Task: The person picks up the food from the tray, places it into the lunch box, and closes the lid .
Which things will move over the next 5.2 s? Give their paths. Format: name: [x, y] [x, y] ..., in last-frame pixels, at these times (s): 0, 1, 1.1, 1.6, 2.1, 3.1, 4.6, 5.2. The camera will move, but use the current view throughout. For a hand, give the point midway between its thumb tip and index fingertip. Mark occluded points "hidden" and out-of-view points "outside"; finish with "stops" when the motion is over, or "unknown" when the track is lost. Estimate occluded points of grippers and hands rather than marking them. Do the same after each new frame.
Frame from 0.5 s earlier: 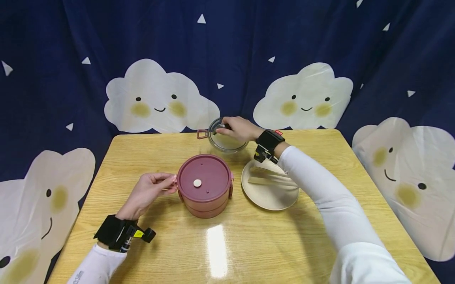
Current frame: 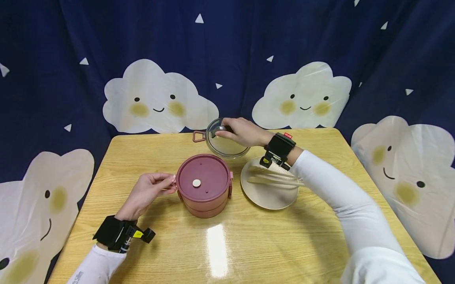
clear round lunch box lid with pink latches: [228, 137] [211, 168] [209, 171] [204, 175] stops
right hand: [223, 134] [203, 162] [202, 164] [199, 169] [195, 170] [194, 173] [229, 170] [234, 177]

